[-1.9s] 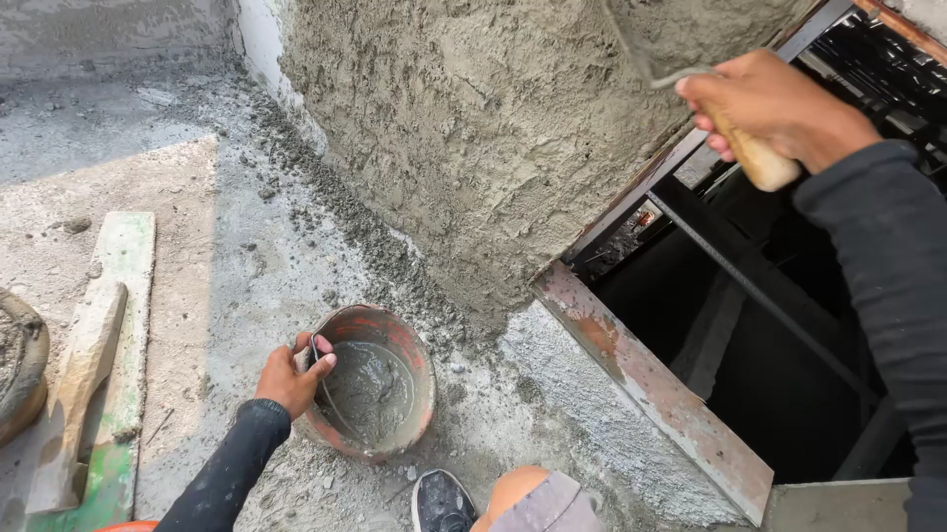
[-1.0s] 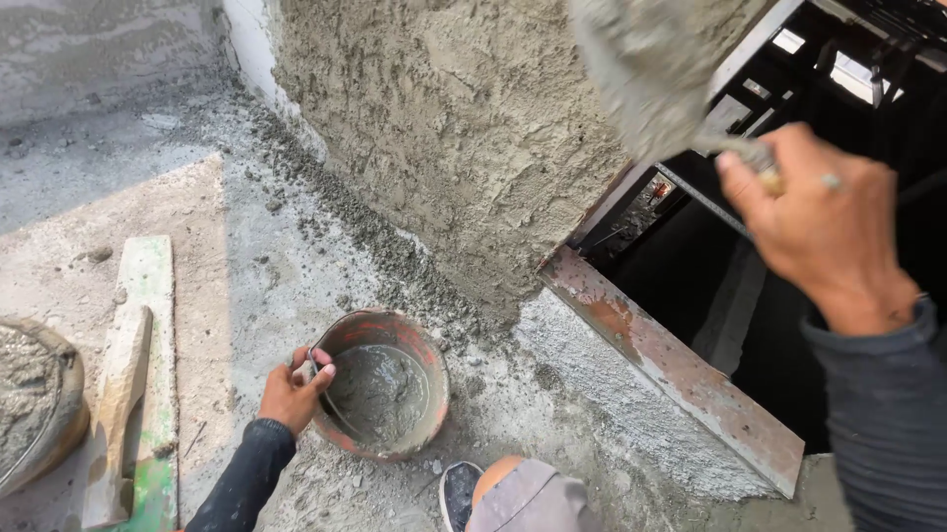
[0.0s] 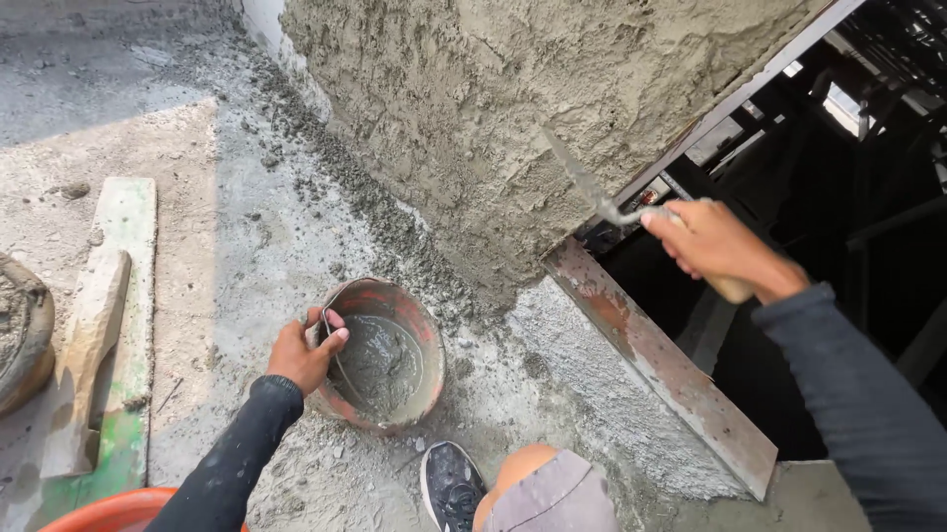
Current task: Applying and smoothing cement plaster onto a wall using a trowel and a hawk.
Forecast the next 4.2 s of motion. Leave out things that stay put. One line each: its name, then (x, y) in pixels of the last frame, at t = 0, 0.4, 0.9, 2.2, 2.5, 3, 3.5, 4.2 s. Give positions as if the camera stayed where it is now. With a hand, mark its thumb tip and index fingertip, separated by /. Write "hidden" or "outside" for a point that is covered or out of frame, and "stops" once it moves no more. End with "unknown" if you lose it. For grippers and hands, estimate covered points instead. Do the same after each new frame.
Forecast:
wooden-handled steel trowel: (610, 210) (795, 93) (632, 177) (411, 393) (408, 388) (402, 313) outside (434, 379)
small cement-stained orange bucket with wire handle: (377, 355) (379, 355) (378, 351) (402, 351) (397, 354) (342, 385) (367, 362) (397, 358)
left hand: (342, 333)/(336, 329) (344, 331)/(338, 327) (330, 342)/(323, 335) (372, 347)/(361, 343) (348, 345)/(341, 344) (255, 370)/(250, 361) (303, 344)/(292, 328) (355, 335)/(354, 331)
right hand: (651, 221)/(671, 249) (858, 109)/(876, 142) (694, 203)/(706, 197) (440, 409)/(448, 398) (438, 405)/(448, 399) (455, 327)/(476, 313) (764, 43)/(749, 87) (470, 396)/(469, 386)

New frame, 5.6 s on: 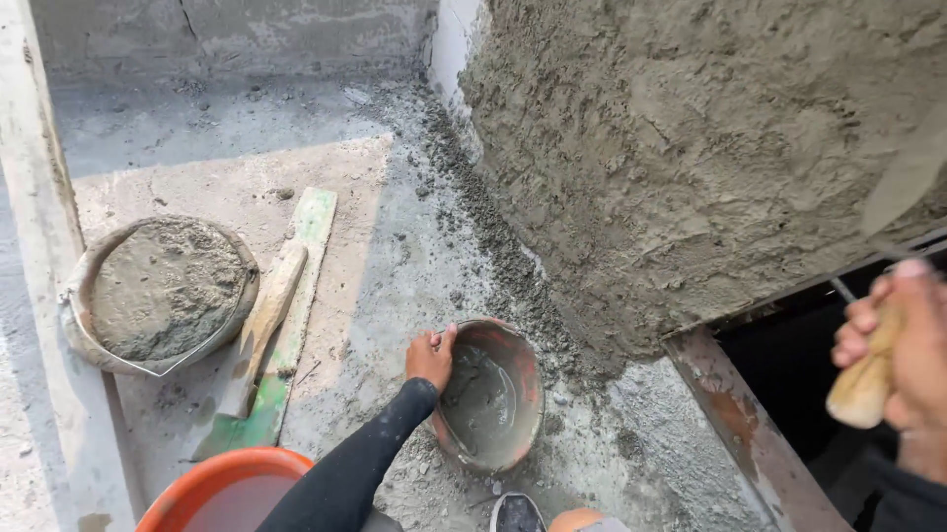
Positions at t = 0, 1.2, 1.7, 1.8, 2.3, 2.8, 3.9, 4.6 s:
wooden-handled steel trowel: (888, 222) (460, 431) (476, 406) (483, 349) (489, 405) (483, 376) (488, 370) outside
small cement-stained orange bucket with wire handle: (485, 395) (453, 373) (451, 368) (452, 371) (456, 365) (450, 371) (442, 366) (435, 376)
left hand: (454, 329)/(435, 353) (431, 322)/(418, 347) (429, 309)/(417, 334) (433, 309)/(419, 335) (430, 309)/(414, 337) (432, 313)/(418, 338) (391, 306)/(386, 332) (388, 319)/(388, 339)
right hand: (880, 297)/(865, 310) (480, 442)/(488, 437) (502, 406)/(506, 406) (503, 401)/(505, 403) (510, 416)/(519, 412) (501, 389)/(520, 403) (519, 400)/(527, 384) (623, 6)/(629, 26)

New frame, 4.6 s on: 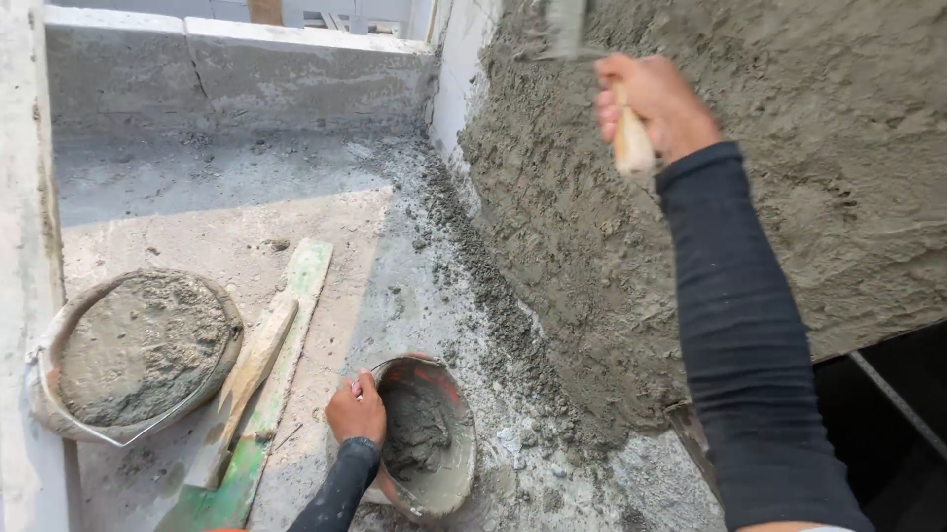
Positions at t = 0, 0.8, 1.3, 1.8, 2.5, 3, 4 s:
wooden-handled steel trowel: (570, 44) (686, 28) (939, 145) (758, 96) (442, 446) (457, 521) (676, 67)
small cement-stained orange bucket with wire handle: (414, 436) (409, 445) (406, 462) (393, 433) (391, 458) (411, 467) hidden
left hand: (366, 373)/(365, 394) (372, 375)/(371, 400) (402, 393)/(382, 409) (365, 415)/(356, 397) (392, 411)/(361, 408) (416, 428)/(390, 422) unknown
right hand: (608, 72)/(615, 91) (679, 60)/(688, 74) outside (741, 149)/(742, 176) (480, 475)/(476, 462) outside/(479, 509) (736, 156)/(733, 193)

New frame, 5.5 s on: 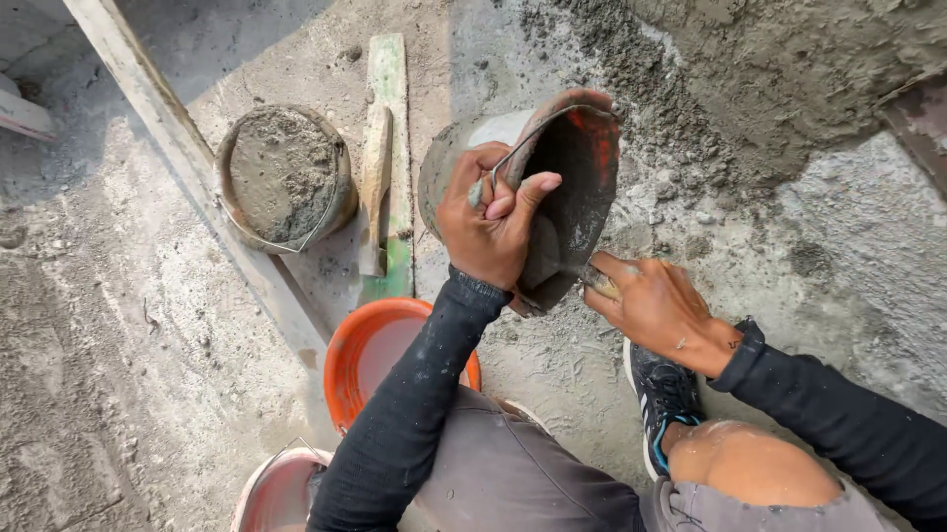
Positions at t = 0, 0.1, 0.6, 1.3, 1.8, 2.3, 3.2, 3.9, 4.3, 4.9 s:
wooden-handled steel trowel: (565, 266) (558, 250) outside (786, 205) (658, 191) (701, 169) hidden (688, 237) (611, 233) (685, 168)
small cement-stained orange bucket with wire handle: (536, 195) (522, 194) (501, 189) (577, 225) (539, 197) (550, 152) (490, 182) (581, 229) (545, 194) (568, 161)
left hand: (542, 169)/(509, 160) (477, 150)/(466, 157) (415, 126)/(425, 163) (530, 143)/(520, 159) (546, 165)/(505, 163) (554, 173)/(505, 171) (414, 123)/(417, 151) (526, 149)/(514, 163) (516, 145)/(494, 155) (558, 207)/(511, 217)
right hand: (591, 291)/(597, 257) (615, 285)/(624, 257) outside (851, 308)/(839, 278) (690, 256)/(687, 242) (723, 247)/(745, 215) unknown

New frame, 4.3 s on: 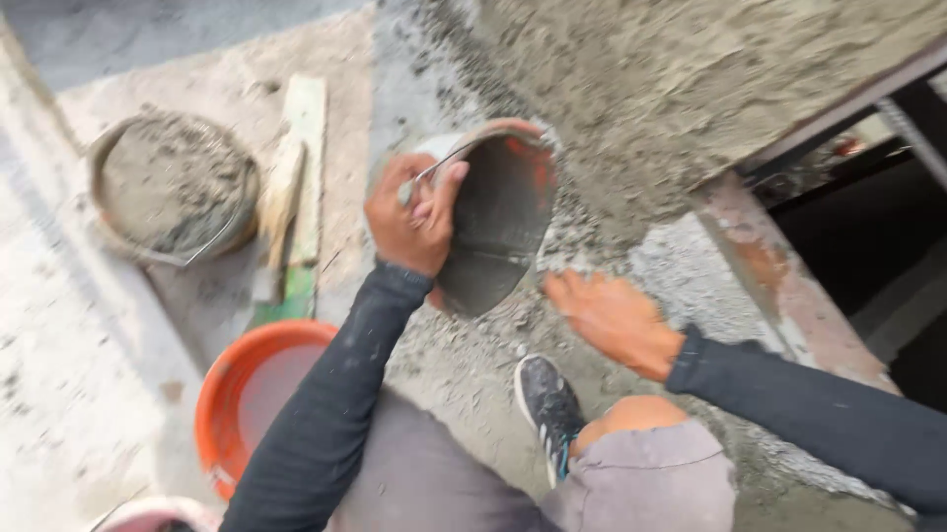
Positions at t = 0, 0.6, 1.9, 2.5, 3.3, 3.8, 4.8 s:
wooden-handled steel trowel: (525, 263) (583, 209) hidden outside outside (645, 251) (587, 200)
small cement-stained orange bucket with wire handle: (476, 214) (506, 174) (481, 243) (442, 269) (450, 243) (479, 220) (521, 192)
left hand: (454, 170)/(433, 177) (497, 209)/(455, 219) (437, 166)/(421, 192) (427, 196)/(406, 215) (401, 191)/(392, 216) (418, 155)/(418, 175) (483, 172)/(462, 190)
right hand: (574, 299)/(561, 273) (604, 274)/(621, 253) unknown

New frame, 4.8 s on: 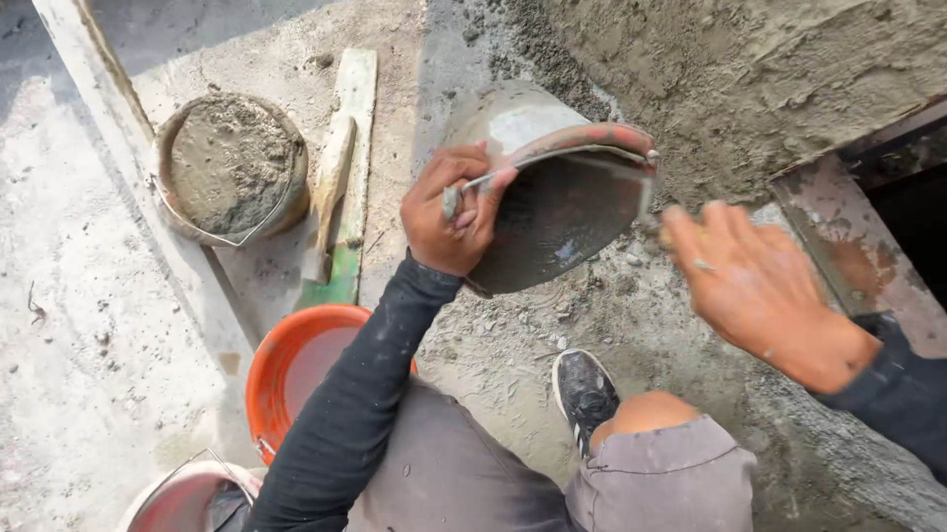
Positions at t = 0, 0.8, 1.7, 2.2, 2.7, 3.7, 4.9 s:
wooden-handled steel trowel: (629, 189) (609, 230) outside outside outside (532, 177) (613, 125)
small cement-stained orange bucket with wire handle: (547, 185) (482, 194) (498, 219) (495, 230) (486, 241) (503, 223) (504, 135)
left hand: (504, 162)/(480, 183) (386, 127)/(404, 179) (433, 136)/(433, 187) (445, 145)/(442, 181) (443, 156)/(437, 188) (465, 136)/(454, 146) (453, 140)/(457, 158)
right hand: (669, 259)/(668, 227) (717, 302)/(739, 269) outside outside unknown

